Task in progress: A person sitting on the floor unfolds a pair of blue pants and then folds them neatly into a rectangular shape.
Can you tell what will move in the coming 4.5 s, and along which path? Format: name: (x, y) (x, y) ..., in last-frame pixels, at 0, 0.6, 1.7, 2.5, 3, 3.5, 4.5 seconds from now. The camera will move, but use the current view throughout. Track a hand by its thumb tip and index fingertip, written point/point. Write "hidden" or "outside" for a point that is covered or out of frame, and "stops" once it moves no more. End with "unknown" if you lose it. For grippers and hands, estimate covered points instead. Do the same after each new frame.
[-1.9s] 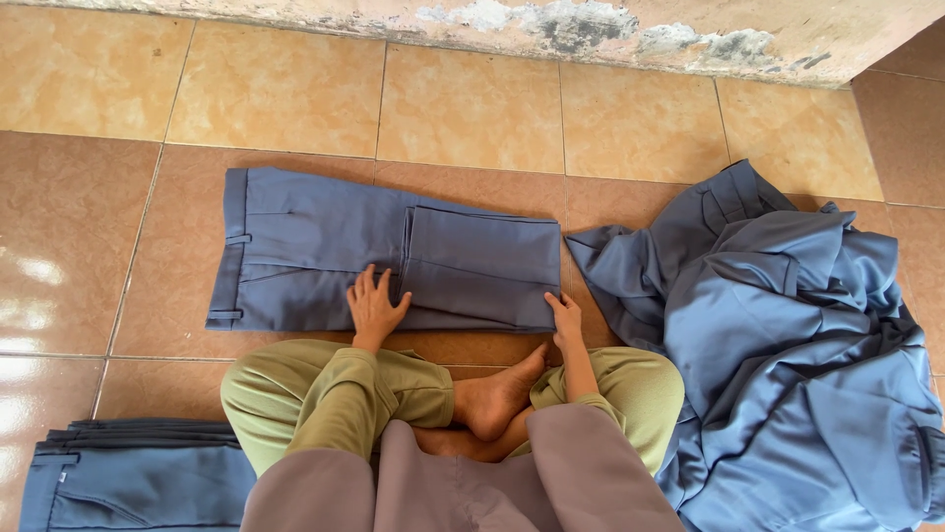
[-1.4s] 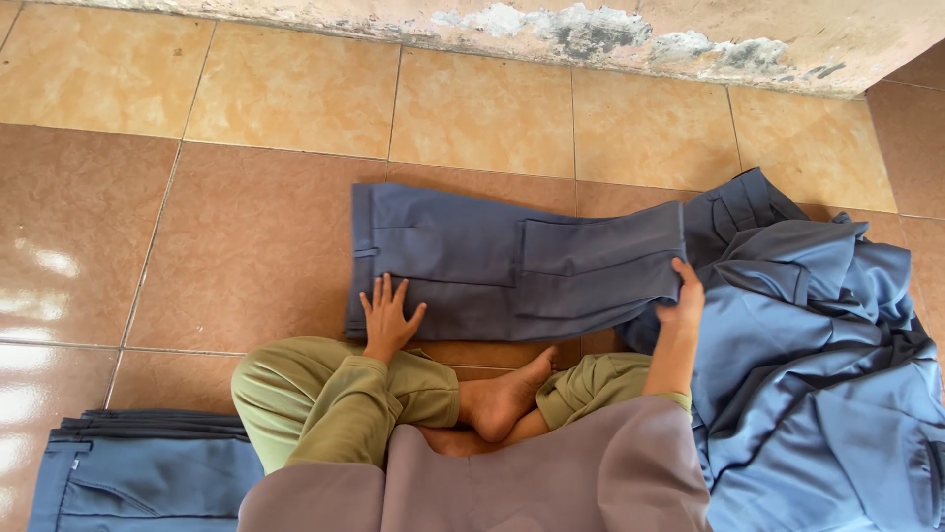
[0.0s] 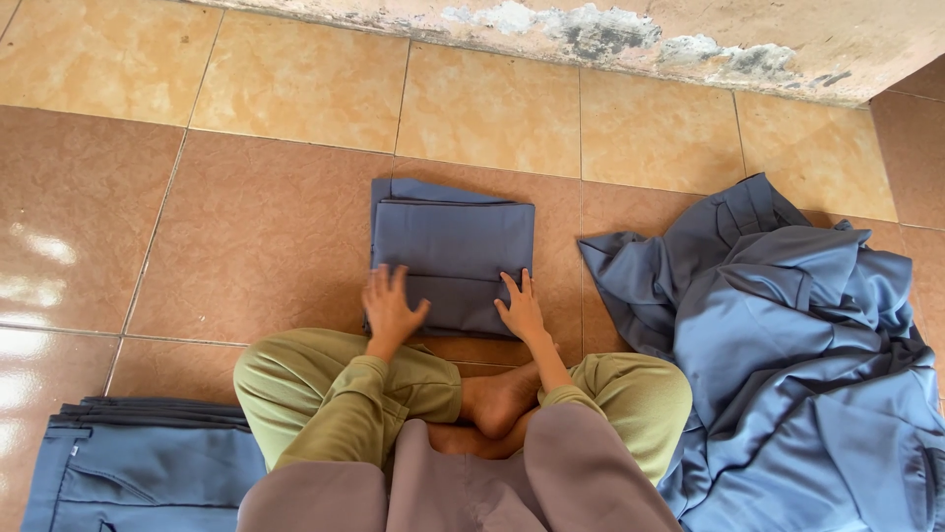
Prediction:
blue pants with flap pocket: (452, 260) (450, 252) (466, 248) (462, 254) stops
left hand: (426, 303)/(402, 267) (417, 303)/(422, 262) (412, 309)/(413, 290) (423, 288)/(400, 276) (425, 287)/(410, 276) (413, 299)/(400, 291) (392, 268)/(390, 281)
right hand: (496, 300)/(502, 274) (508, 296)/(508, 275) (470, 324)/(476, 318) (502, 299)/(505, 291) (508, 295)/(507, 296) (505, 294)/(511, 291) (511, 289)/(530, 282)

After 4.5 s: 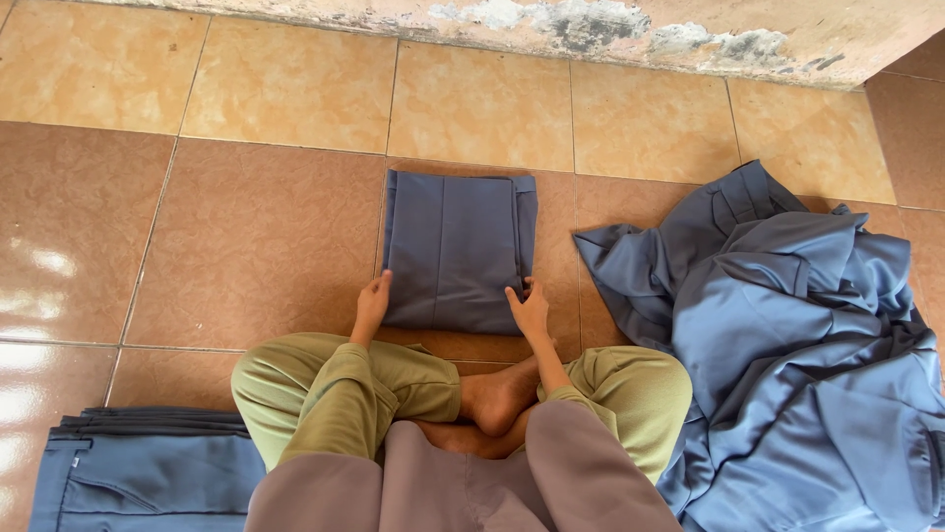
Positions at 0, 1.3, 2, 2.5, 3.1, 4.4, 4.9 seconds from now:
blue pants with flap pocket: (458, 253) (458, 255) (455, 258) (458, 258) (458, 258) (512, 205) (463, 238)
left hand: (389, 268)/(388, 281) (392, 277)/(384, 283) (393, 244)/(390, 249) (385, 248)/(385, 249) (393, 262)/(385, 270) (490, 283)/(493, 269) (410, 284)/(396, 288)
right hand: (508, 286)/(528, 278) (513, 282)/(519, 278) (514, 272)/(514, 277) (518, 277)/(520, 279) (504, 280)/(516, 280) (452, 247)/(456, 208) (420, 318)/(421, 301)

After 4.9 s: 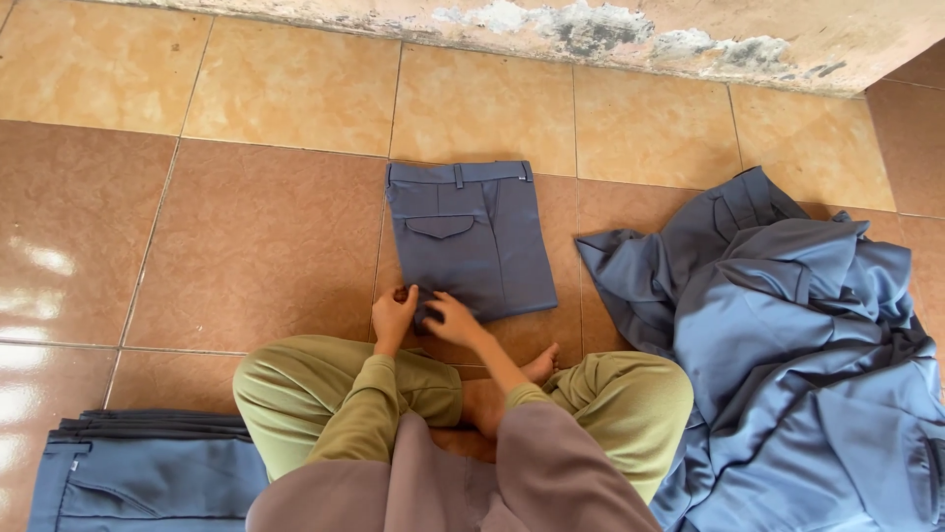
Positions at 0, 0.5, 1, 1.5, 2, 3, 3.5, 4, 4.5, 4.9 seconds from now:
blue pants with flap pocket: (470, 241) (474, 244) (463, 255) (462, 256) (454, 257) (465, 268) (368, 275) (159, 433) outside outside
left hand: (416, 287)/(402, 291) (425, 299)/(412, 303) (403, 283)/(385, 277) (395, 262)/(384, 263) (391, 268)/(376, 274) (393, 248)/(388, 254) (250, 300)/(263, 289) outside outside outside
right hand: (426, 322)/(426, 304) (545, 305)/(561, 284) (517, 296)/(540, 290) (525, 276)/(543, 259) (504, 273)/(525, 265) (533, 258)/(532, 254) (455, 254)/(450, 245) (221, 368)/(221, 352) (169, 498)/(173, 473) (179, 467)/(176, 450)

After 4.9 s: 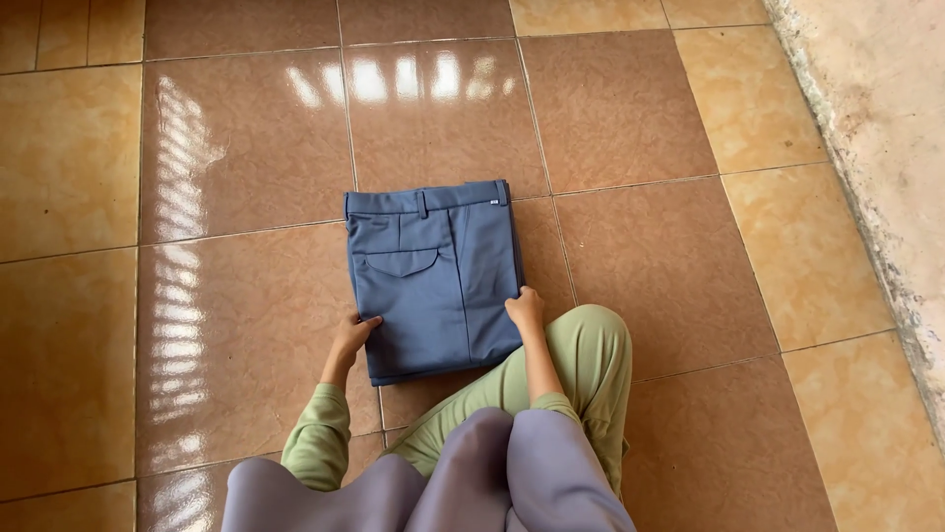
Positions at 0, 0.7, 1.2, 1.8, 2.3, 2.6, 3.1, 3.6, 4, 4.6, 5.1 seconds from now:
left hand: (383, 318)/(369, 311) (454, 295)/(430, 264) (454, 292)/(432, 262) (567, 291)/(562, 243) (768, 429)/(788, 378) outside outside outside outside outside outside
right hand: (514, 302)/(517, 292) (473, 293)/(489, 263) (478, 292)/(492, 262) (593, 289)/(625, 259) (808, 464)/(866, 463) outside outside outside outside outside outside

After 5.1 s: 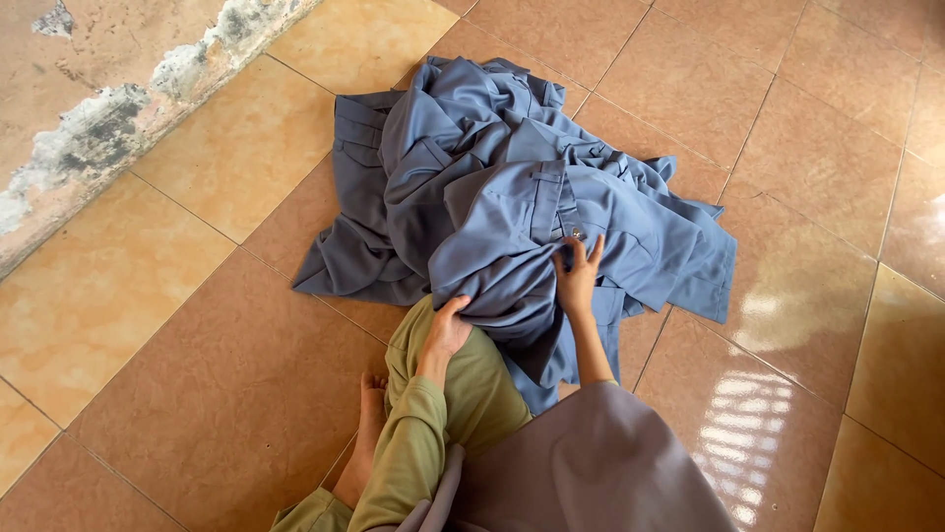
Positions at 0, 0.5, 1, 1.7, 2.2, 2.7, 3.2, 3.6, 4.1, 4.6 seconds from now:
blue pants with pink tag: (532, 254) (509, 269) (509, 277) (486, 290) (406, 286) (112, 449) (171, 476) (183, 460) (211, 421) (203, 423)
left hand: (466, 301)/(470, 278) (507, 325)/(486, 291) (461, 313)/(464, 300) (455, 306)/(458, 314) (374, 314)/(381, 315) (170, 483)/(174, 469) outside (215, 502)/(192, 516) (250, 469)/(249, 472) (171, 448)/(123, 459)
right hand: (552, 254)/(571, 239) (520, 276)/(519, 269) (514, 283)/(514, 271) (515, 307)/(513, 296) (467, 274)/(455, 273) (194, 402)/(192, 411) (282, 406)/(266, 375) (266, 436)/(265, 372) (255, 286)/(272, 272) (286, 414)/(264, 415)

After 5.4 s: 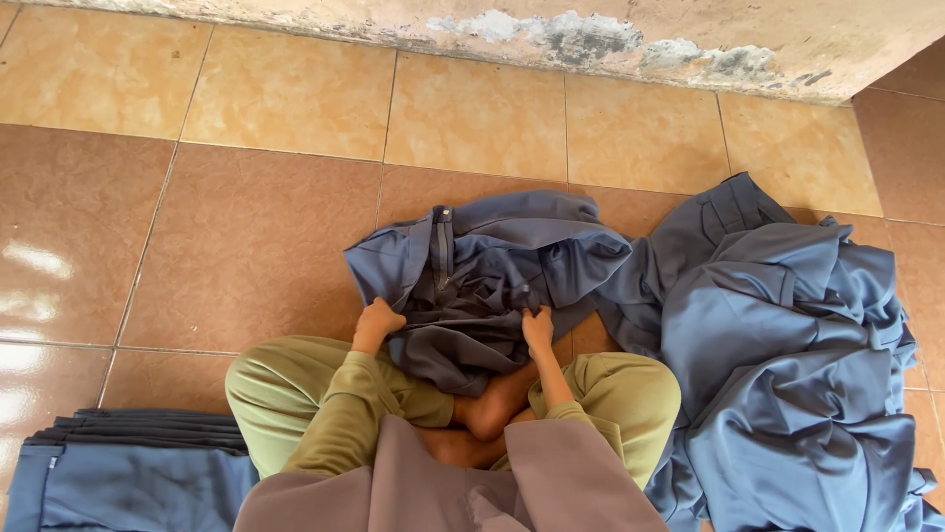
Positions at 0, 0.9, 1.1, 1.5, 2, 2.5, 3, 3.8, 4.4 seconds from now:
left hand: (397, 322)/(383, 307) (430, 322)/(401, 297) (419, 276)/(385, 289) (406, 288)/(389, 269) (347, 272)/(356, 265) (421, 212)/(441, 196) (434, 260)/(464, 249) (509, 273)/(489, 246) (435, 260)/(460, 235)
right hand: (524, 307)/(539, 305) (500, 321)/(523, 298) (502, 328)/(520, 304) (520, 288)/(530, 305) (554, 283)/(565, 279) (540, 246)/(531, 215) (476, 271)/(480, 261) (501, 268)/(509, 233) (474, 280)/(481, 263)

